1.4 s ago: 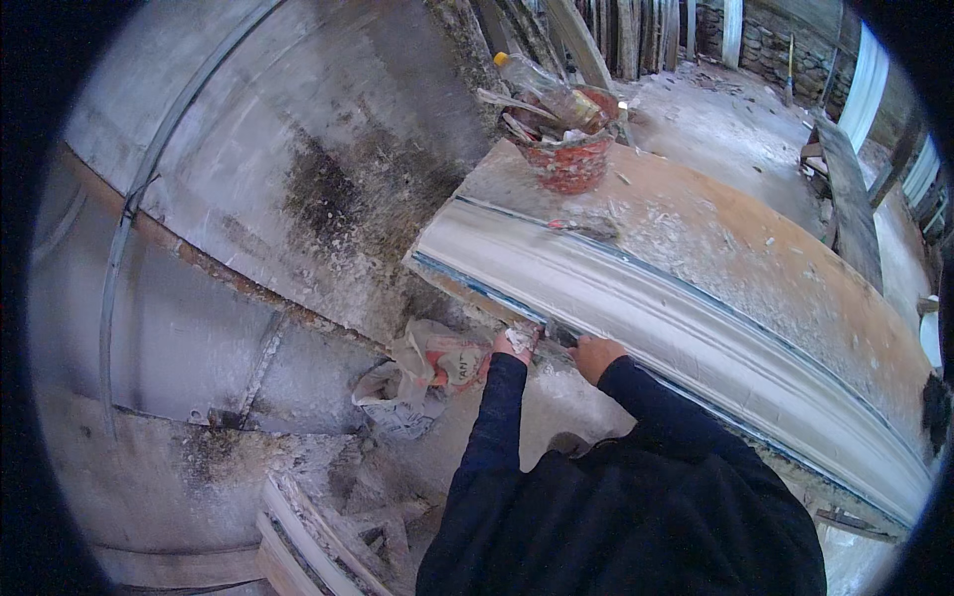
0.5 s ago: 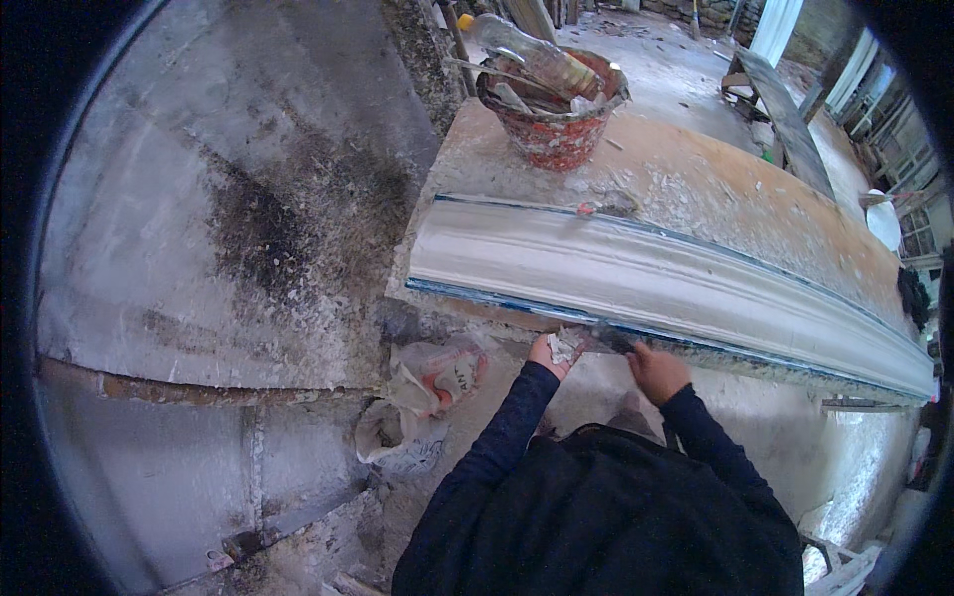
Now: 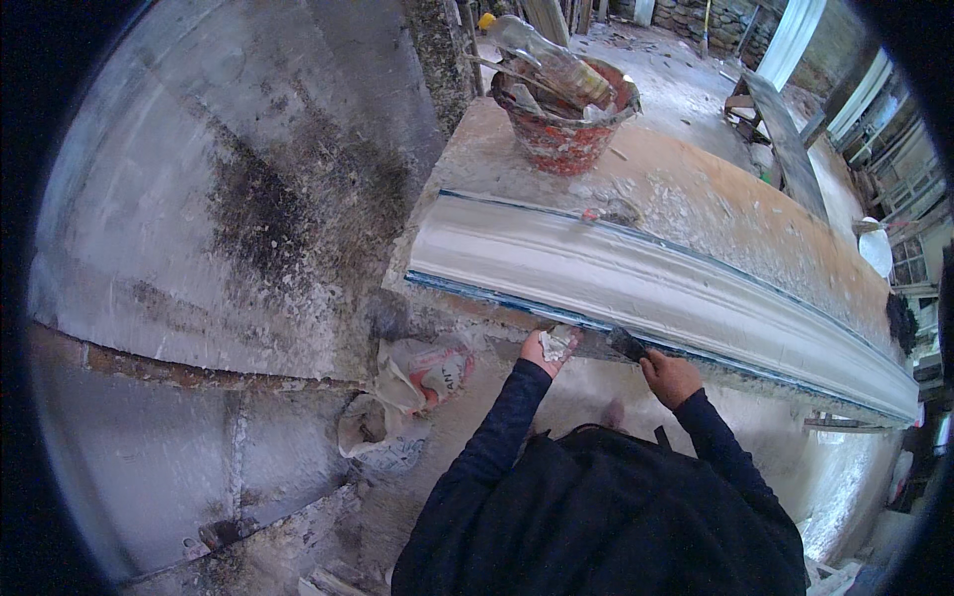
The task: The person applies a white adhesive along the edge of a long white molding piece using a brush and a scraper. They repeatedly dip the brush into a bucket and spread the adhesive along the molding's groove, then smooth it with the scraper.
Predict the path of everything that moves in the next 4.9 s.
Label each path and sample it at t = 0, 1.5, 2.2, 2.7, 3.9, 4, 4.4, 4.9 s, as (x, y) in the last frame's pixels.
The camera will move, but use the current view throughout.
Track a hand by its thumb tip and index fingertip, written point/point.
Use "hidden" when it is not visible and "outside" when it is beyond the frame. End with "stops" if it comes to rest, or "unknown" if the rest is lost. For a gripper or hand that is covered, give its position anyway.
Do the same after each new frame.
metal scraper: (632, 349) (568, 325) (581, 329) (557, 337) (561, 371) (584, 378) (662, 399) (775, 429)
clump of white plaster scrapings: (556, 344) (543, 341) (530, 339) (518, 346) hidden hidden hidden hidden
left hand: (547, 326)/(562, 319) (529, 321)/(546, 315) (519, 319)/(530, 315) (500, 333)/(515, 329) (425, 372)/(414, 360) (459, 365)/(450, 353) (482, 350)/(471, 340) (721, 393)/(722, 394)
right hand: (643, 360)/(652, 362) (584, 338)/(593, 338) (593, 342)/(605, 344) (564, 347)/(574, 339) (573, 396)/(579, 374) (589, 401)/(597, 382) (661, 424)/(673, 410) (771, 448)/(774, 439)

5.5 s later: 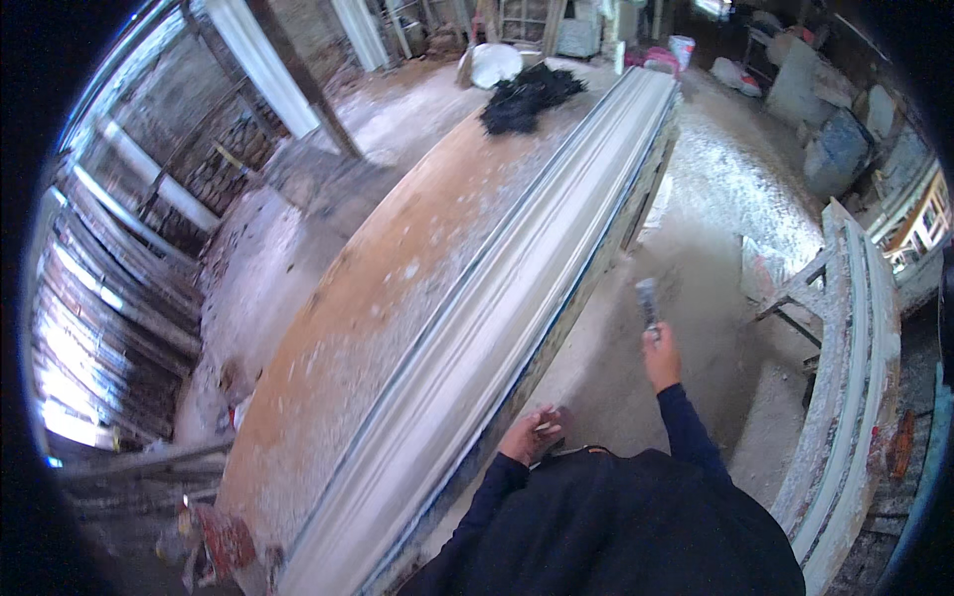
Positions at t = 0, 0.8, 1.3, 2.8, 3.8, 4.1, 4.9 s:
metal scraper: (650, 310) (668, 185) (671, 143) (676, 87) (673, 90) (674, 91) (667, 101)
left hand: (536, 412)/(551, 406) (644, 229)/(651, 231) (660, 171)/(666, 171) (680, 127)/(674, 119) (676, 119)/(673, 117) (679, 134)/(668, 149) (662, 150)/(644, 167)
right hand: (642, 336)/(649, 325) (672, 200)/(672, 201) (687, 151)/(684, 150) (683, 82)/(683, 85) (680, 85)/(681, 86) (680, 86)/(681, 86) (674, 95)/(673, 95)

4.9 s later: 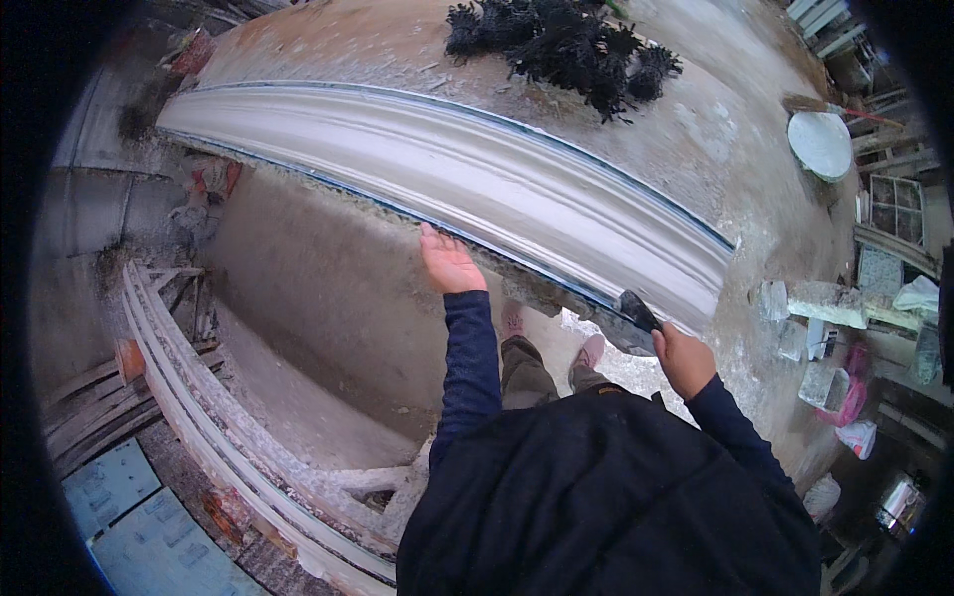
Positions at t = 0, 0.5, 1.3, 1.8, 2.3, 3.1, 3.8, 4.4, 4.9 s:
metal scraper: (641, 313) (549, 260) (685, 352) (661, 347) (653, 340) (548, 285) (442, 231) (399, 209) (415, 217)
left hand: (416, 239)/(424, 221) (413, 252)/(436, 224) (401, 238)/(419, 220) (387, 251)/(413, 223) (386, 255)/(418, 224) (386, 247)/(425, 227) (389, 241)/(435, 226) (389, 239)/(434, 229) (353, 217)/(390, 205)
right hand: (655, 334)/(666, 337) (561, 279)/(578, 283) (703, 384)/(697, 355) (682, 371)/(673, 346) (671, 362)/(662, 335) (573, 307)/(561, 280) (462, 249)/(454, 226) (419, 226)/(415, 208) (432, 234)/(429, 215)

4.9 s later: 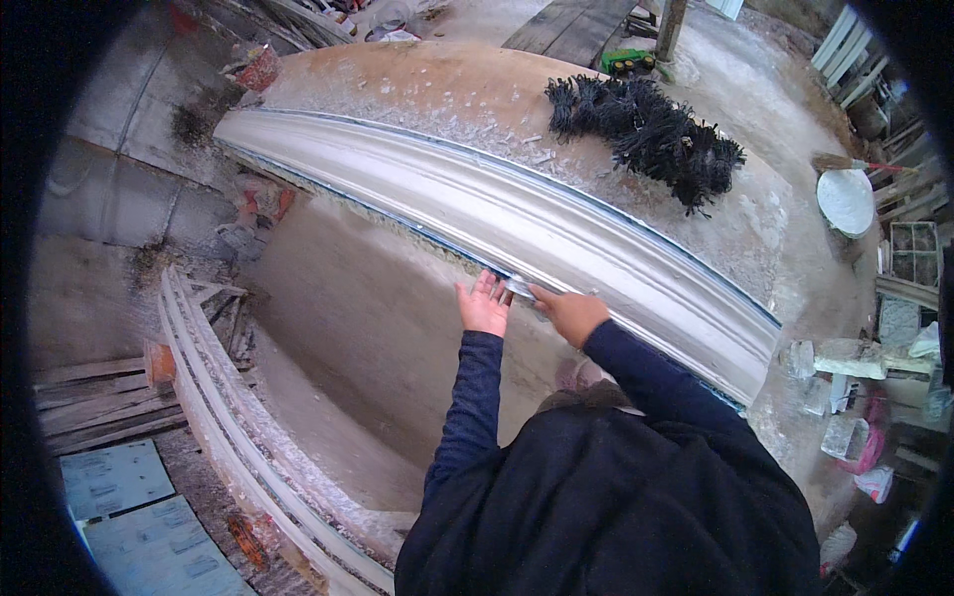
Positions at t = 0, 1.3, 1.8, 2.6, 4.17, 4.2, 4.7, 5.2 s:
metal scraper: (523, 289) (572, 303) (419, 224) (557, 308) (510, 272) (501, 263) (407, 214) (354, 189)
left hand: (454, 279)/(486, 270) (382, 252)/(412, 249) (376, 236)/(412, 230) (373, 232)/(405, 227) (370, 243)/(401, 230) (370, 241)/(401, 228) (358, 233)/(390, 223) (335, 213)/(361, 211)
right hand: (540, 307)/(535, 288) (583, 312)/(595, 313) (424, 230)/(441, 234) (574, 330)/(566, 308) (524, 280)/(532, 279) (516, 274)/(525, 273) (415, 221)/(425, 221) (357, 195)/(367, 194)

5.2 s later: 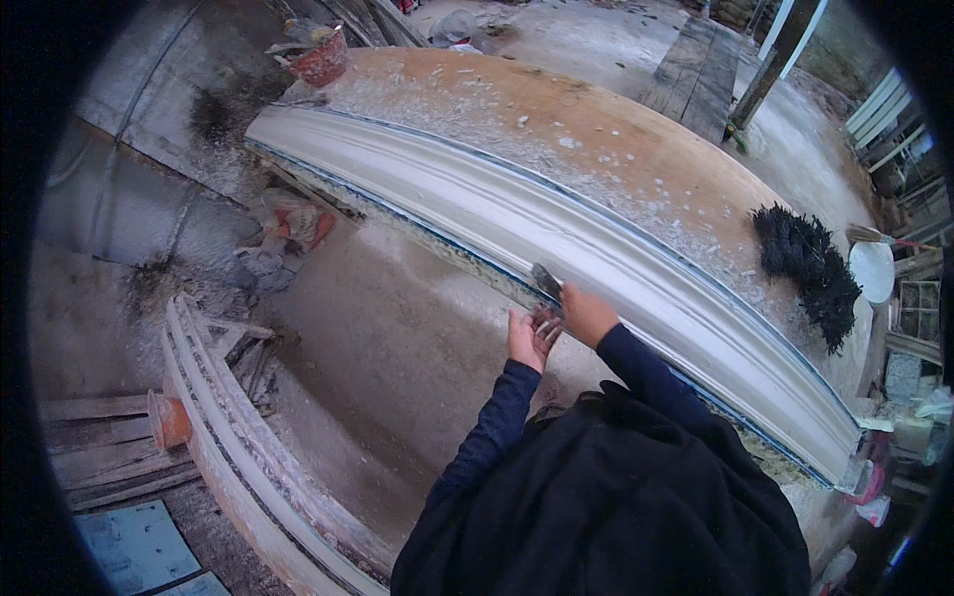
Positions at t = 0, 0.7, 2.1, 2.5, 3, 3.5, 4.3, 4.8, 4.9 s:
metal scraper: (549, 283) (677, 383) (645, 348) (556, 290) (533, 279) (472, 242) (580, 320) (462, 249) (442, 240)
left hand: (507, 306)/(543, 308) (474, 290)/(508, 284) (469, 296)/(504, 286) (468, 295)/(505, 283) (446, 275)/(486, 275) (445, 266)/(480, 269) (422, 251)/(462, 257) (411, 247)/(452, 249) (408, 245)/(444, 245)
right hand: (559, 295)/(566, 294) (693, 404)/(688, 387) (659, 362)/(659, 358) (574, 306)/(577, 303) (556, 293)/(562, 291) (481, 259)/(490, 255) (601, 341)/(595, 325) (478, 265)/(478, 256) (459, 254)/(459, 245)

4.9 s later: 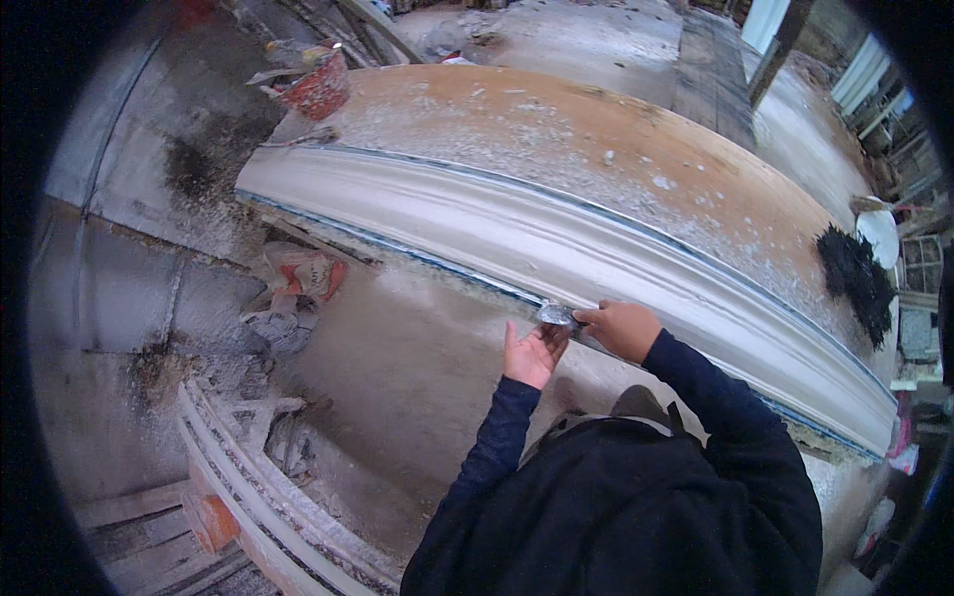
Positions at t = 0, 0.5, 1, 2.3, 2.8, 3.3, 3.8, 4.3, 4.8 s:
metal scraper: (560, 316) (459, 269) (355, 233) (268, 180) (381, 211) (489, 364) (617, 518) (726, 562) (810, 537)
paint brush with red-tipped handle: (312, 137) (312, 137) (312, 137) (312, 137) (343, 140) (392, 201) (671, 423) (836, 423) (881, 452)
left hand: (504, 318)/(551, 315) (433, 296)/(478, 282) (365, 276)/(398, 262) (243, 196)/(250, 194) (342, 151)/(346, 140) (365, 200)/(387, 178) (681, 370)/(683, 368) (829, 400)/(827, 389) (876, 445)/(877, 436)
right hand: (586, 333)/(581, 320) (485, 282)/(481, 274) (368, 239)/(371, 237) (269, 182)/(278, 183) (363, 222)/(375, 226) (464, 368)/(477, 363) (600, 514)/(602, 505) (720, 560)/(718, 553) (805, 543)/(801, 539)

